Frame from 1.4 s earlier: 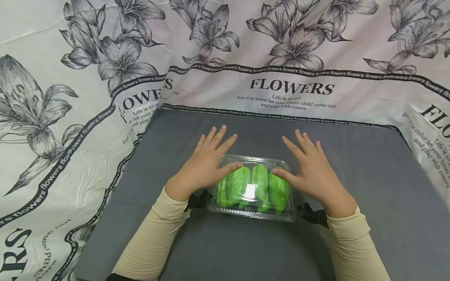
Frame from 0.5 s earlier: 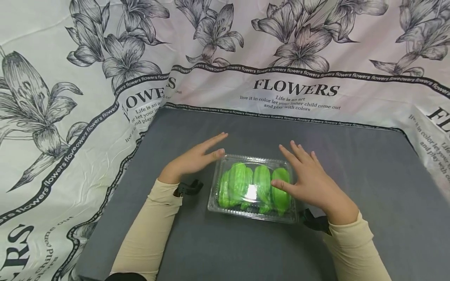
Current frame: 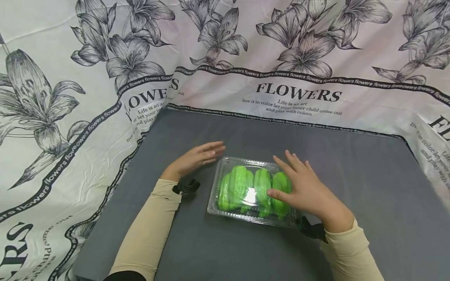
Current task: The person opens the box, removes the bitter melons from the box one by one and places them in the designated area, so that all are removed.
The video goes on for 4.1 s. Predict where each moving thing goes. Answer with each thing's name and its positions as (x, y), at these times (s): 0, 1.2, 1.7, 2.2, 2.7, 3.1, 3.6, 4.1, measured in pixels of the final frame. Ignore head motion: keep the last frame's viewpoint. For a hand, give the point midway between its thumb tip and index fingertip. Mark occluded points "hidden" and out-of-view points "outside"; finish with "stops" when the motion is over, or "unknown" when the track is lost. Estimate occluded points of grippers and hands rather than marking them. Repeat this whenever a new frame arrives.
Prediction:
clear plastic box with hinged lid: (254, 191) (253, 190) (253, 185) (251, 181) stops
left hand: (223, 148) (226, 161) (226, 157) stops
right hand: (273, 174) (265, 197) (268, 194) (264, 190) (262, 187) (262, 187) (267, 188) (270, 190)

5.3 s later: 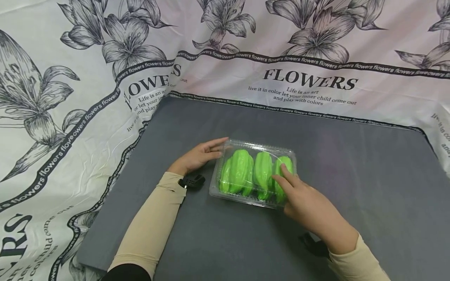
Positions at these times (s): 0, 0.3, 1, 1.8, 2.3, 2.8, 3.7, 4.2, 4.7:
clear plastic box with hinged lid: (255, 173) (255, 174) (256, 171) (257, 165) (258, 162) (258, 159) stops
right hand: (286, 188) (286, 188) (291, 175) (307, 137) (307, 128) (308, 123) (304, 125) (302, 128) (298, 132)

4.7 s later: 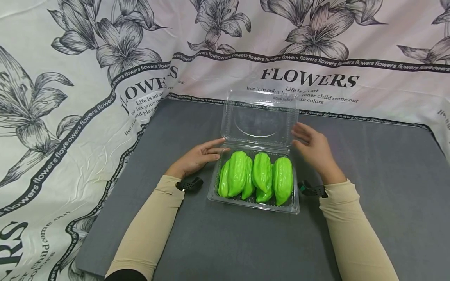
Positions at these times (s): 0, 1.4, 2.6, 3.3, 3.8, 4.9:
right hand: (297, 132) (294, 135) (293, 137) (299, 135) (298, 139) (291, 170)

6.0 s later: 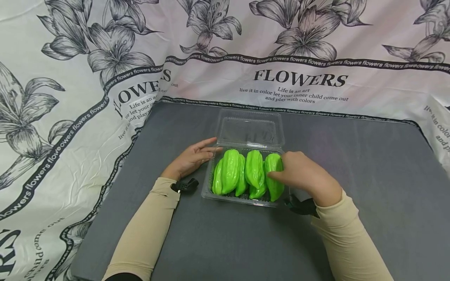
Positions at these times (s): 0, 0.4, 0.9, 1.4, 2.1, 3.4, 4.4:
green bitter melon: (274, 176) (276, 171) (287, 154) (293, 141) (300, 136) (291, 136) (290, 136)
right hand: (280, 175) (280, 170) (290, 146) (297, 135) (308, 131) (298, 132) (299, 133)

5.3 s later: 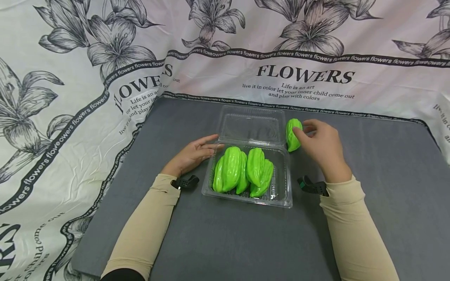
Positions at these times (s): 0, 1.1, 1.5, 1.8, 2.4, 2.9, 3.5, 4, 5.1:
green bitter melon: (255, 165) (255, 165) (255, 165) (255, 165) (255, 166) (256, 166) (257, 165) (266, 157) (282, 140)
right hand: (300, 126) (274, 145) (267, 151) (265, 164) (262, 171) (262, 172) (265, 169) (271, 160) (289, 137)

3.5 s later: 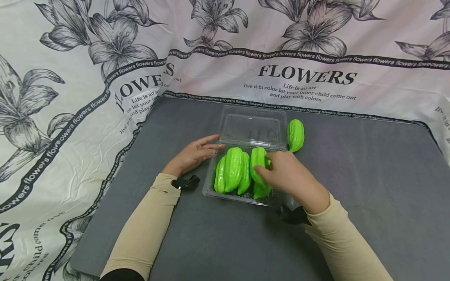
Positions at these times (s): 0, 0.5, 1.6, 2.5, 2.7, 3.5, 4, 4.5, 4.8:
green bitter melon: (259, 165) (268, 157) (284, 141) (299, 134) (304, 133) (314, 132) (316, 135) (312, 138) (312, 138)
right hand: (267, 170) (273, 161) (291, 138) (303, 132) (307, 131) (321, 128) (323, 133) (319, 136) (318, 135)

